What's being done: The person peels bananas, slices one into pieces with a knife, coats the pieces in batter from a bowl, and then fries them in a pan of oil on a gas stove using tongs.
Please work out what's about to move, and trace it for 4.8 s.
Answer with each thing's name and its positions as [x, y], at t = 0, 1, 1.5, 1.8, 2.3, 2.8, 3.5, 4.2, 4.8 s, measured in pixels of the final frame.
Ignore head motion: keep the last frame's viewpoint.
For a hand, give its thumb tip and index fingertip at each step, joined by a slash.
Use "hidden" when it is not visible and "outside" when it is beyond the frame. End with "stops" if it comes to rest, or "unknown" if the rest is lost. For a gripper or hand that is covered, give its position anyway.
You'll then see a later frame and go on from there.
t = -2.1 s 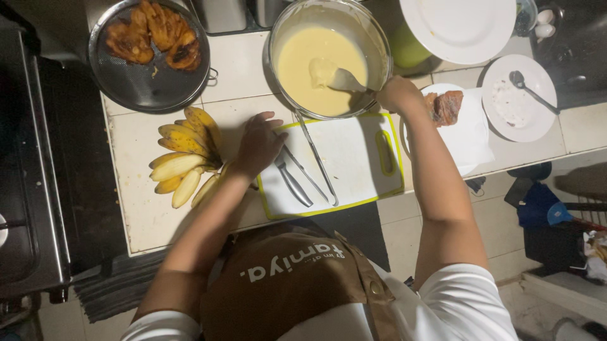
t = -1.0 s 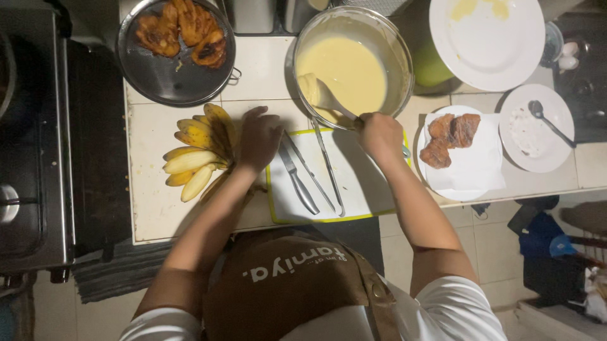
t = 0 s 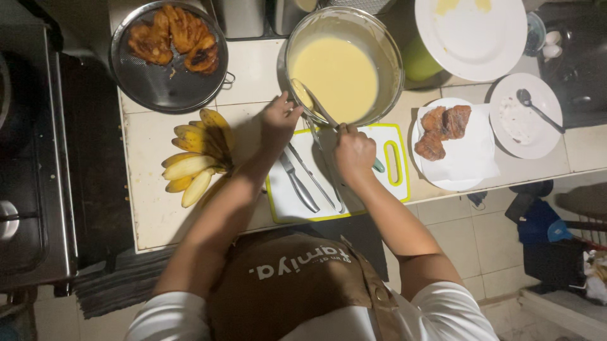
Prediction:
grey serving spoon with teal handle: [331, 120] [330, 117] [339, 116] [343, 115] [350, 112] [349, 126] stops
clump of pale batter-coated banana slices: [302, 93] [302, 94] [299, 83] [303, 77] [315, 72] [316, 81] [324, 89] [326, 95] [321, 92]
left hand: [301, 106]/[287, 90] [304, 108]/[296, 87] [284, 93]/[276, 82] [284, 77]/[279, 68] [283, 74]/[280, 66] [307, 64]/[300, 70] [318, 106]/[325, 82] [324, 111]/[327, 88] [305, 113]/[317, 69]
right hand: [345, 139]/[344, 128] [341, 130]/[343, 129] [345, 125]/[351, 119] [348, 125]/[349, 121] [359, 126]/[357, 120] [356, 141]/[355, 134] [361, 137]/[360, 134] [354, 141]/[353, 137] [359, 141]/[356, 139]

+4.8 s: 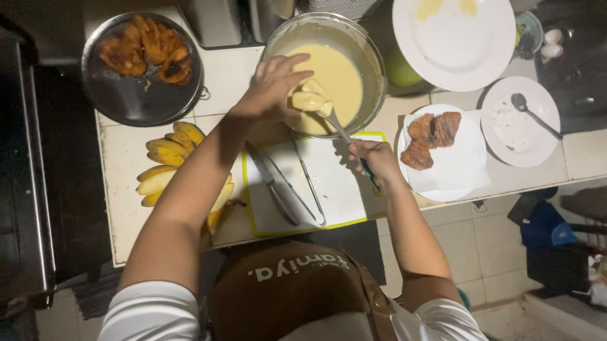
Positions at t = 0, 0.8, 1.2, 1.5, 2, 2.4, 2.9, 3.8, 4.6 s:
grey serving spoon with teal handle: [343, 134] [184, 105] [26, 92] outside outside outside [336, 92] [325, 106] [331, 121]
clump of pale batter-coated banana slices: [312, 99] [119, 71] outside outside outside stops
left hand: [295, 120]/[307, 76] [110, 111]/[148, 96] [49, 217]/[69, 193] [32, 246]/[58, 219] [37, 237]/[64, 214] [57, 211]/[80, 193] [169, 157]/[179, 145] [265, 125]/[265, 117] [270, 105]/[276, 93]
right hand: [351, 148]/[348, 145] [213, 120]/[216, 123] [45, 94]/[66, 98] [4, 76]/[19, 64] [8, 48]/[10, 37] [35, 76]/[36, 78] [346, 110]/[354, 100] [340, 120]/[335, 113] [339, 132]/[344, 126]

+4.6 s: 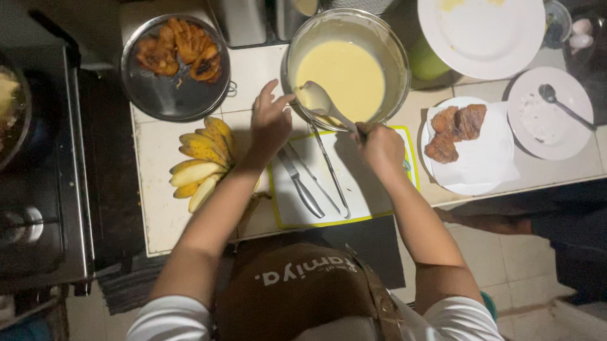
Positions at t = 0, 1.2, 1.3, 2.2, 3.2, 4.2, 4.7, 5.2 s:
grey serving spoon with teal handle: [345, 122] [346, 125] [350, 120] [340, 107] [278, 65] outside outside outside
clump of pale batter-coated banana slices: [6, 93] [6, 93] [6, 93] [6, 93] [6, 93] [6, 93] [6, 93] outside
single batter-coated banana slice: [303, 96] [305, 94] [305, 89] [295, 81] [212, 24] outside hidden hidden
left hand: [284, 105]/[290, 94] [273, 109]/[292, 91] [283, 107]/[295, 87] [274, 104]/[284, 84] [185, 157]/[180, 138] [57, 281]/[53, 269] [52, 275]/[50, 263] [48, 274]/[44, 261]
right hand: [354, 134]/[359, 127] [354, 137]/[355, 132] [360, 135]/[361, 130] [344, 115]/[347, 107] [301, 86]/[302, 79] outside outside outside

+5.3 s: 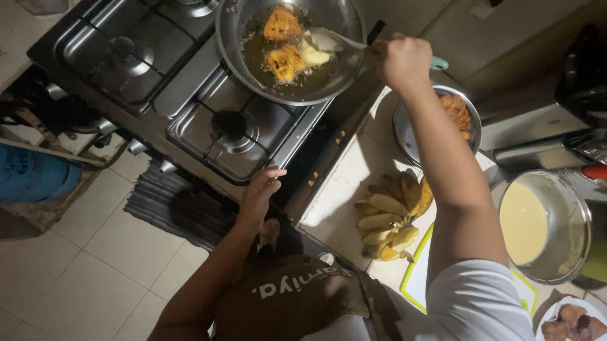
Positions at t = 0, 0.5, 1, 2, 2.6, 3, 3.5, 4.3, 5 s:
grey serving spoon with teal handle: [363, 46] [369, 41] [369, 49] [385, 50] [474, 169] [596, 307] [519, 280] stops
metal tongs: [462, 281] [462, 281] [462, 281] [462, 281] [462, 281] [462, 281] [457, 265] [344, 73] [325, 55]
golden banana fritter: [285, 63] [285, 63] [285, 63] [285, 63] [285, 63] [285, 63] [285, 63] [285, 63] [280, 44]
left hand: [278, 183]/[284, 172] [281, 183]/[287, 172] [284, 183]/[291, 172] [286, 179]/[293, 169] [307, 168]/[313, 154] [383, 199]/[393, 188] [384, 198]/[395, 192] [290, 168]/[291, 157] [271, 166]/[272, 154]
right hand: [373, 55]/[375, 48] [390, 50]/[389, 49] [386, 60]/[382, 49] [393, 58]/[405, 58] [465, 198]/[475, 177] [550, 328]/[581, 324] [465, 287]/[491, 287] [375, 95]/[372, 76] [340, 72]/[347, 73]

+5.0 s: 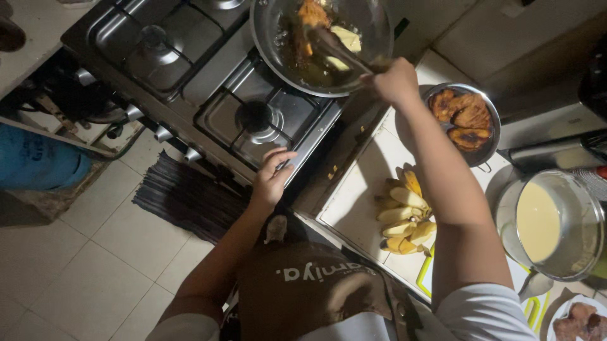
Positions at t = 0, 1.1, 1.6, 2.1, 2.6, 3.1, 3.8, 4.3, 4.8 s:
metal tongs: [348, 57] [344, 51] [365, 14] [365, 36] [350, 58] [328, 23] [324, 37] [339, 29] [353, 60]
browned banana fritter: [314, 13] [314, 13] [328, 2] [313, 23] [313, 23] [290, 3] [279, 16] outside [321, 20]
golden banana fritter: [303, 45] [301, 59] stops
left hand: [291, 167]/[293, 155] [288, 175]/[290, 162] [281, 176]/[281, 164] [281, 174]/[283, 162] [281, 171]/[284, 159] [272, 171]/[275, 158] [272, 165]/[275, 153] [272, 160]/[273, 148] [285, 159]/[288, 149]
right hand: [365, 76]/[371, 76] [357, 54]/[365, 53] [392, 33]/[396, 31] [371, 41]/[384, 36] [360, 57]/[356, 72] [335, 39]/[347, 49] [346, 50]/[350, 43] [362, 43]/[367, 28] [371, 80]/[379, 66]

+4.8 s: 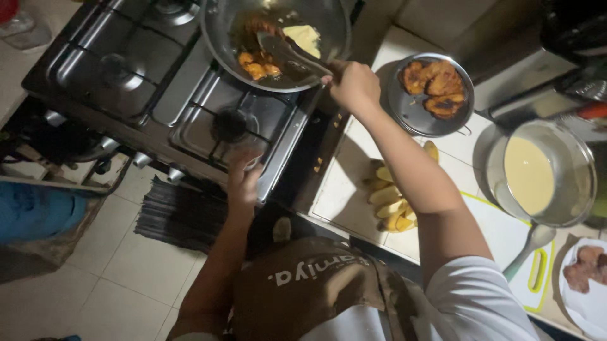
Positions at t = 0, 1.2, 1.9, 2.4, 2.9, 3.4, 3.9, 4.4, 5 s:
metal tongs: [302, 60] [444, 142] [321, 69] [304, 60] [314, 53] [304, 45] [324, 55] [301, 55] [325, 46]
browned banana fritter: [261, 27] [407, 107] stops
golden banana fritter: [259, 65] [259, 65] [259, 65] [254, 48] [269, 43] [261, 35] [272, 33] [259, 50] [268, 50]
left hand: [258, 168]/[258, 158] [315, 168]/[318, 155] [264, 177]/[264, 165] [251, 174]/[248, 164] [248, 173]/[249, 162] [241, 174]/[241, 164] [242, 168]/[239, 155] [247, 165]/[240, 149] [251, 168]/[251, 156]
right hand: [323, 76]/[328, 61] [444, 154]/[452, 133] [342, 76]/[337, 56] [326, 75]/[323, 57] [329, 57]/[330, 66] [320, 54]/[337, 57] [346, 71]/[354, 57] [318, 69]/[314, 46] [345, 67]/[349, 47]

